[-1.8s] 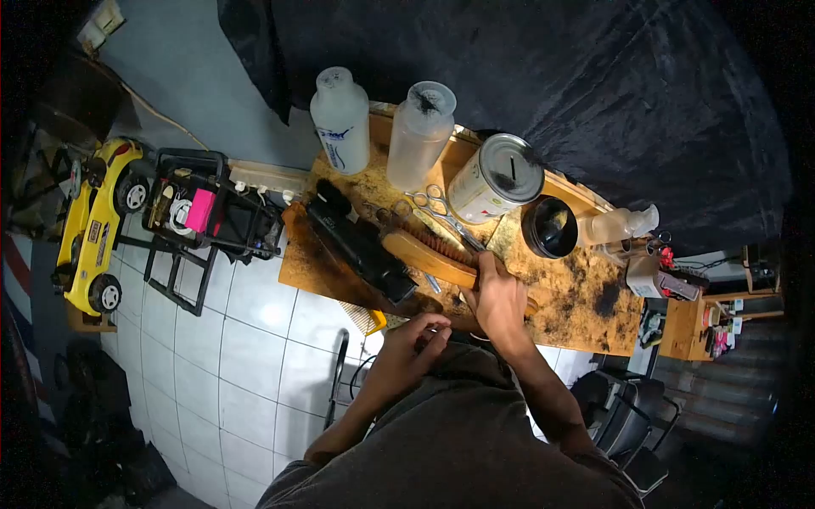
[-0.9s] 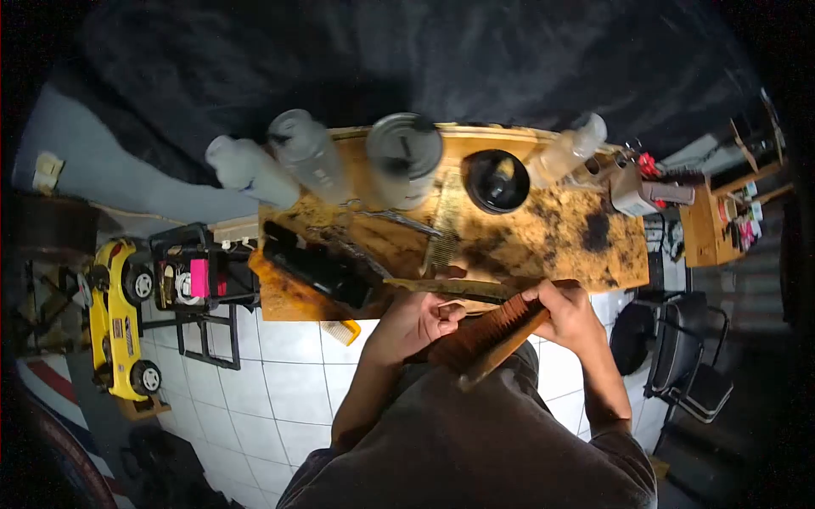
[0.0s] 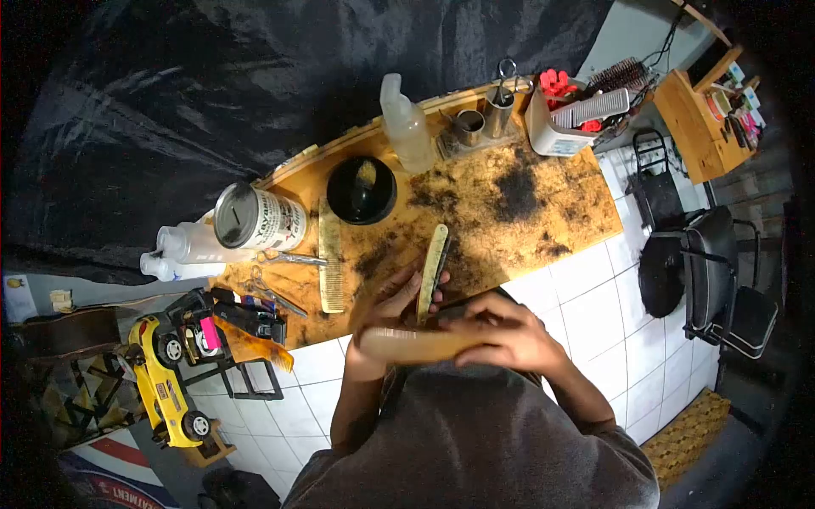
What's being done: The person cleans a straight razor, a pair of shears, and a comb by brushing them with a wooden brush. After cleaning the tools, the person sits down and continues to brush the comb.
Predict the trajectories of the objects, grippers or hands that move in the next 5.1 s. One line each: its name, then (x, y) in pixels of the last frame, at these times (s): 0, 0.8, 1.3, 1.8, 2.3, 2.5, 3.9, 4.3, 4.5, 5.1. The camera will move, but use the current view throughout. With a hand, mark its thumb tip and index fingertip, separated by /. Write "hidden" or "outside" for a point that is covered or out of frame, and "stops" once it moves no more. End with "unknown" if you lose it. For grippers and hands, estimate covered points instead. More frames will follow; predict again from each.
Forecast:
wooden bristle brush: (427, 344) (459, 266) (456, 305) (450, 322) (459, 291) (505, 195) (480, 225) (489, 196) (453, 294) (494, 188)
straight razor with yellow handle: (432, 274) (421, 283) (436, 247) (438, 242) (439, 245) (436, 261) (434, 268) (428, 259) (421, 237) (421, 257)
left hand: (416, 277)/(432, 259) (404, 276)/(420, 258) (424, 254)/(440, 241) (423, 250)/(438, 233) (418, 256)/(436, 234) (425, 267)/(442, 249) (423, 249)/(442, 240) (415, 241)/(453, 237) (399, 232)/(442, 223) (400, 238)/(438, 229)
right hand: (462, 364)/(455, 335) (489, 298)/(490, 262) (497, 320)/(490, 285) (494, 324)/(491, 293) (492, 296)/(491, 263) (515, 231)/(527, 206) (512, 242)/(517, 215) (509, 234)/(515, 205) (492, 301)/(485, 270) (510, 227)/(521, 202)

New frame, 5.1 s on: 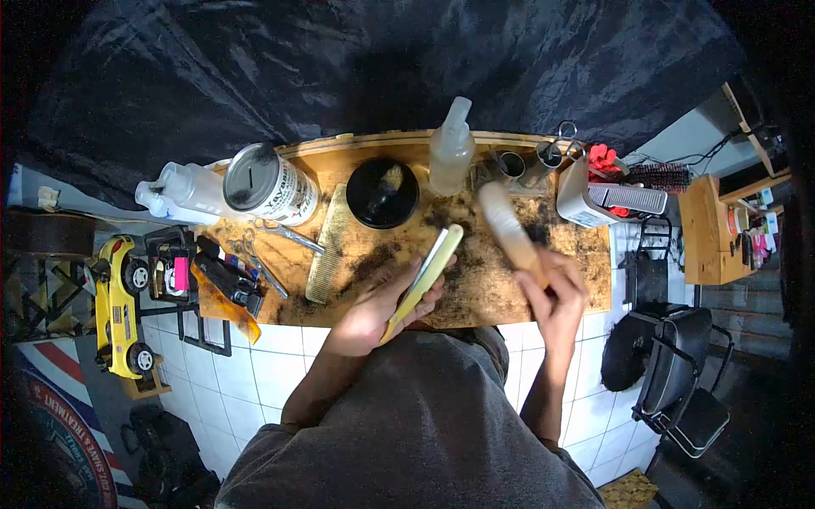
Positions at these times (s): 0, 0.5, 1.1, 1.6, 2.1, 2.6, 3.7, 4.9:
wooden bristle brush: (513, 238) (502, 250) (484, 274) (467, 302) (481, 265) (506, 237) (462, 286) (503, 258)
straight razor with yellow handle: (424, 281) (421, 279) (411, 292) (413, 251) (409, 266) (419, 257) (424, 243) (431, 265)
left hand: (412, 257)/(448, 259) (410, 258)/(430, 264) (418, 258)/(438, 270) (410, 234)/(433, 238) (404, 244)/(422, 246) (405, 237)/(426, 241) (406, 239)/(424, 211) (430, 254)/(438, 246)
right hand: (515, 279)/(533, 259) (503, 287)/(526, 264) (497, 311)/(513, 278) (487, 334)/(493, 298) (490, 309)/(508, 273) (505, 284)/(523, 254) (481, 325)/(488, 293) (508, 305)/(519, 280)

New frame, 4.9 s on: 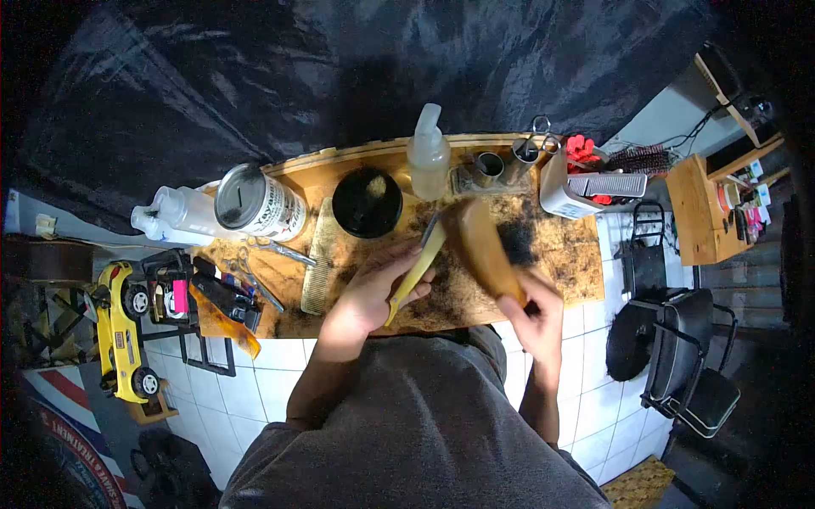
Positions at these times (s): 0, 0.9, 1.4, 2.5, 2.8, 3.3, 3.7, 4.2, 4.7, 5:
wooden bristle brush: (488, 256) (467, 257) (488, 243) (540, 236) (529, 237) (494, 295) (480, 291) (407, 324) (439, 311) (534, 284)
straight razor with yellow handle: (418, 268) (408, 264) (418, 269) (443, 293) (446, 294) (398, 292) (416, 258) (407, 265) (398, 309) (404, 301)
left hand: (416, 258)/(424, 250) (398, 244)/(423, 241) (406, 252)/(427, 246) (447, 279)/(456, 278) (445, 287)/(441, 295) (386, 229)/(408, 222) (406, 243)/(432, 230) (384, 277)/(399, 292) (390, 289)/(417, 287) (395, 287)/(425, 297)
right hand: (496, 302)/(505, 277) (482, 303)/(490, 277) (499, 292)/(504, 268) (490, 274)/(504, 259) (484, 273)/(495, 273) (474, 354)/(474, 326) (457, 344)/(470, 307) (443, 358)/(449, 318) (457, 358)/(472, 323) (514, 321)/(531, 317)

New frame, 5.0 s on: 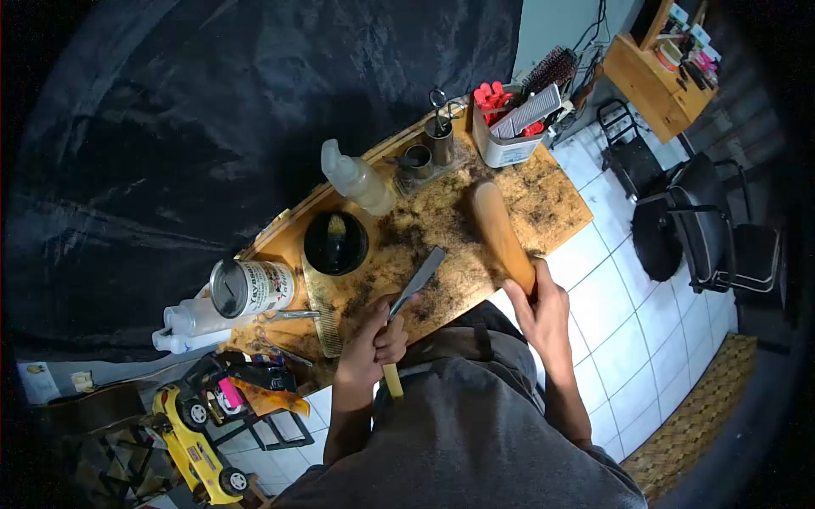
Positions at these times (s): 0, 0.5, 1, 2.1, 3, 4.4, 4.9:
wooden bristle brush: (506, 242) (464, 269) (407, 312) (439, 269) (434, 248) (428, 301) (449, 252)
straight razor with yellow handle: (392, 313) (364, 329) (336, 350) (374, 319) (363, 328) (272, 297) (334, 301)
left hand: (378, 304)/(410, 301) (365, 329)/(381, 327) (330, 340)/(350, 336) (371, 330)/(376, 314) (358, 331)/(366, 321) (264, 291)/(268, 272) (320, 306)/(327, 298)
right hand: (502, 284)/(520, 272) (467, 318)/(483, 303) (418, 352)/(433, 324) (445, 300)/(473, 286) (439, 280)/(457, 267) (442, 348)/(449, 325) (413, 312)/(422, 294)

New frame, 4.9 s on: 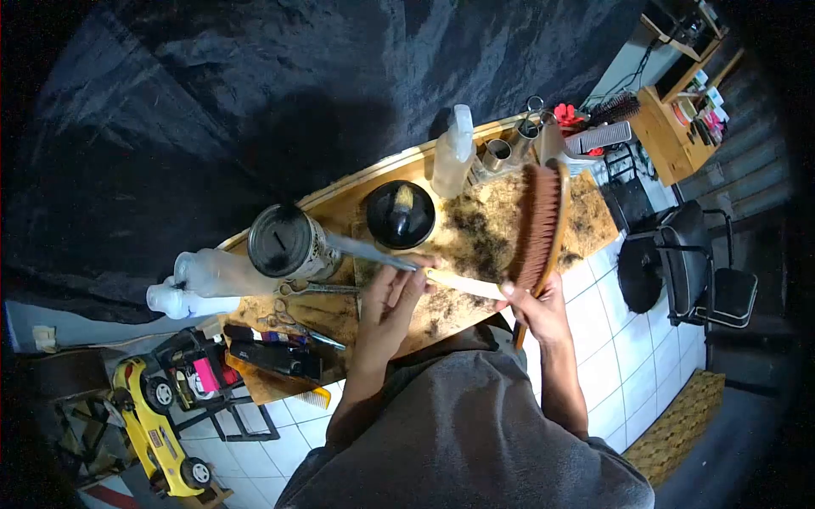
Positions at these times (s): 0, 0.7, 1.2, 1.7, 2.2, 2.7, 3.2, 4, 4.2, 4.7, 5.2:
wooden bristle brush: (542, 235) (502, 235) (525, 232) (506, 253) (498, 244) (493, 277) (473, 305) (464, 313) (502, 267) (472, 299) (481, 294)
straight razor with yellow handle: (420, 270) (433, 291) (427, 286) (419, 286) (415, 286) (400, 273) (406, 279) (406, 291) (406, 301) (416, 282) (417, 278)
left hand: (412, 271)/(419, 263) (433, 297)/(429, 288) (422, 293)/(419, 287) (419, 289)/(418, 283) (417, 289)/(415, 281) (395, 281)/(390, 275) (400, 288)/(393, 281) (401, 300)/(394, 297) (407, 306)/(403, 302) (413, 289)/(409, 289) (416, 282)/(406, 276)
right hand: (501, 289)/(507, 273) (511, 285)/(525, 250) (526, 278)/(543, 251) (516, 292)/(520, 265) (507, 290)/(518, 257) (501, 323)/(516, 282) (488, 351)/(493, 305) (481, 349)/(487, 309) (510, 307)/(527, 273) (487, 336)/(494, 294) (500, 329)/(499, 288)

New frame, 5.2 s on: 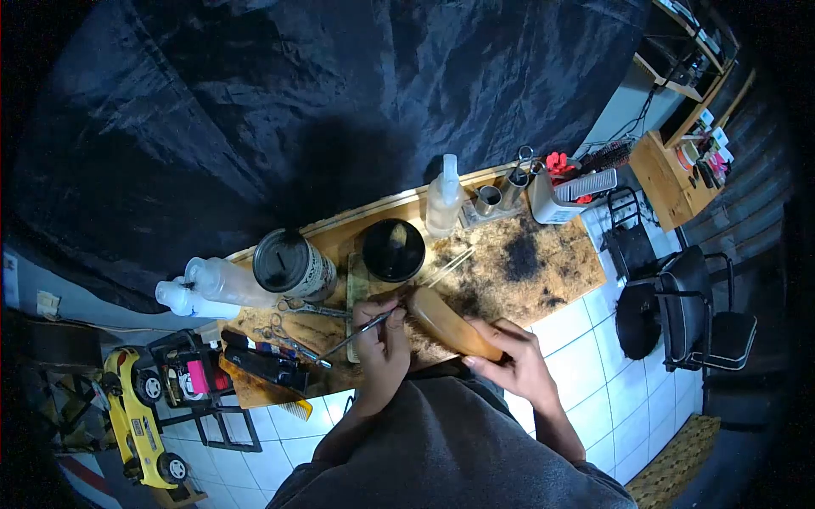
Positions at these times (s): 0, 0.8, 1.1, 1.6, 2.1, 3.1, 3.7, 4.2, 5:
wooden bristle brush: (455, 327) (450, 297) (481, 274) (478, 268) (490, 269) (474, 275) (465, 283) (441, 319) (541, 293)
straight razor with yellow handle: (399, 308) (415, 309) (411, 306) (415, 307) (422, 313) (400, 316) (399, 316) (403, 326) (443, 306)
left hand: (397, 311)/(389, 305) (422, 306)/(417, 317) (416, 302)/(415, 306) (417, 304)/(424, 293) (434, 317)/(428, 302) (395, 319)/(406, 297) (401, 317)/(409, 294) (396, 330)/(407, 313) (437, 309)/(442, 296)
right hand: (469, 361)/(473, 323) (456, 341)/(469, 302) (476, 315)/(496, 277) (475, 311)/(493, 273) (483, 310)/(499, 278) (471, 318)/(493, 282) (467, 326)/(485, 286) (452, 362)/(463, 317) (534, 331)/(554, 307)

